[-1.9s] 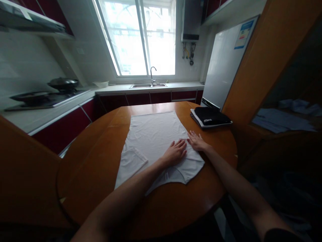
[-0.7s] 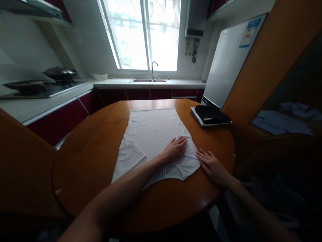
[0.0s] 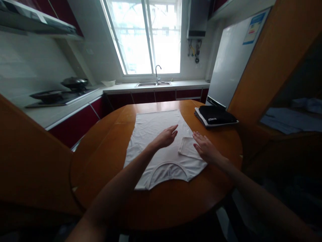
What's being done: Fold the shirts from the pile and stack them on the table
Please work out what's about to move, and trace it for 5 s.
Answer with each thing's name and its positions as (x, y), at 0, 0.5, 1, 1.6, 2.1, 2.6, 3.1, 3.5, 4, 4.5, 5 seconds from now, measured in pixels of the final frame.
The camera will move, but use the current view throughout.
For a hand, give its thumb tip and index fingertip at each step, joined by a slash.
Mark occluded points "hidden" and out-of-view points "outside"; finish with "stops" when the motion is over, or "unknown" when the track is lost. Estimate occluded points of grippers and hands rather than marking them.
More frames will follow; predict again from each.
white T-shirt: (160, 133) (160, 133) (160, 133) (160, 133) (160, 133) (161, 144) (160, 140) (161, 136) (161, 134) (160, 129) (160, 128)
left hand: (176, 132)/(177, 126) (150, 150)/(147, 142) (152, 154)/(149, 145) (151, 150)/(150, 142) (125, 191)/(132, 186) (123, 190)/(128, 189) (126, 161)/(128, 163) (129, 158)/(128, 159) (127, 152)/(126, 153) (133, 132)/(132, 133) (132, 131)/(131, 132)
right hand: (194, 144)/(191, 135) (176, 147)/(181, 138) (178, 147)/(182, 138) (181, 141)/(181, 133) (205, 173)/(199, 168) (206, 168)/(203, 170) (197, 145)/(197, 146) (193, 143)/(194, 145) (193, 136)/(194, 138) (184, 123)/(185, 124) (184, 123)/(185, 123)

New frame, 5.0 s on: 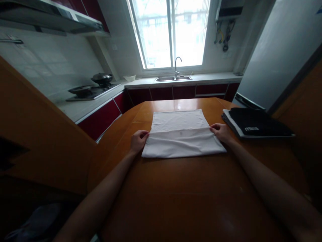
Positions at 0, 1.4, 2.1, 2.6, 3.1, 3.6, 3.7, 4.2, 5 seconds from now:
white T-shirt: (181, 134) (180, 135) (182, 143) (180, 159) (181, 158) stops
left hand: (149, 134)/(148, 134) (158, 154)/(161, 145) (137, 171)/(144, 171) (135, 164)/(135, 160) (145, 159)/(144, 160) (145, 158)/(144, 160) (146, 156)/(144, 159) (162, 153)/(158, 154) (169, 173)/(171, 158)
right hand: (210, 129)/(210, 129) (202, 141)/(198, 136) (229, 164)/(225, 168) (225, 153)/(223, 154) (212, 151)/(213, 154) (212, 150)/(213, 153) (210, 149)/(211, 152) (197, 149)/(198, 150) (199, 164)/(195, 152)

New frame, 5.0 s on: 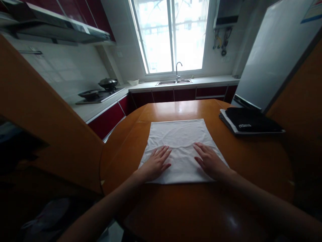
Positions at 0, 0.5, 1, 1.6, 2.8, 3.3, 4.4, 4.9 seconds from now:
left hand: (170, 163)/(172, 151) (168, 168)/(169, 154) (147, 185)/(152, 169) (150, 154)/(149, 151) (153, 146)/(154, 142) (165, 159)/(166, 149) (156, 172)/(159, 159) (130, 182)/(136, 173)
right hand: (197, 156)/(193, 146) (196, 168)/(193, 154) (215, 175)/(208, 161) (212, 148)/(212, 148) (207, 140)/(206, 140) (204, 157)/(200, 147) (212, 174)/(205, 157) (230, 175)/(222, 171)

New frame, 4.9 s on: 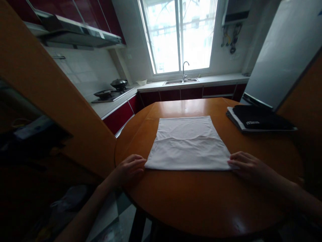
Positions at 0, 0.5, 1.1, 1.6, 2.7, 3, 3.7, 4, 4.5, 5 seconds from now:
white T-shirt: (187, 143) (187, 143) (188, 160) (187, 146) (186, 143) (185, 140) (185, 124) (186, 130) (188, 142) (186, 141)
left hand: (142, 169)/(146, 162) (146, 166)/(152, 166) (133, 178)/(139, 181) (145, 132)/(148, 133) (160, 132)/(158, 132) (158, 126)/(155, 127) (143, 117)/(140, 116) (143, 122)/(144, 119) (151, 128)/(151, 127) (161, 128)/(159, 128)
right hand: (235, 169)/(227, 165) (238, 166)/(229, 165) (259, 179)/(254, 180) (226, 124)/(222, 124) (210, 129)/(211, 129) (211, 125)/(213, 125) (231, 109)/(233, 107) (234, 112)/(229, 107) (221, 118)/(219, 118) (208, 125)/(210, 125)

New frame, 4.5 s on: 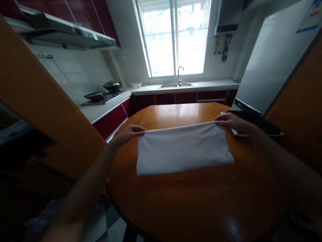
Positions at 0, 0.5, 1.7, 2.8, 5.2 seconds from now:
white T-shirt: (183, 149) (181, 147) (184, 145) (184, 145) (190, 146)
left hand: (145, 134)/(146, 133) (155, 134)/(154, 133) (177, 140)/(176, 135) (165, 134)/(160, 129) (181, 139)/(180, 133)
right hand: (215, 124)/(213, 124) (203, 130)/(205, 130) (190, 138)/(191, 131) (204, 129)/(207, 124) (207, 124)/(204, 124)

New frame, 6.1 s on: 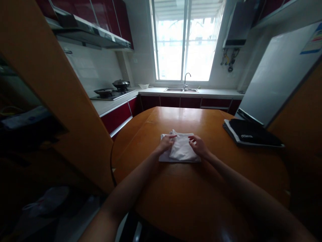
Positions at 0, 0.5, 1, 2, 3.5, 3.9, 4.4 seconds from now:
left hand: (175, 140)/(177, 135) (169, 144)/(167, 136) (166, 148)/(167, 137) (174, 140)/(171, 134) (162, 135)/(158, 133) (165, 137)/(161, 138) (166, 135)/(163, 130)
right hand: (189, 142)/(187, 138) (187, 162)/(182, 150) (188, 160)/(183, 152) (178, 176)/(172, 159) (190, 140)/(192, 142) (189, 143)/(192, 144) (190, 138)/(190, 136)

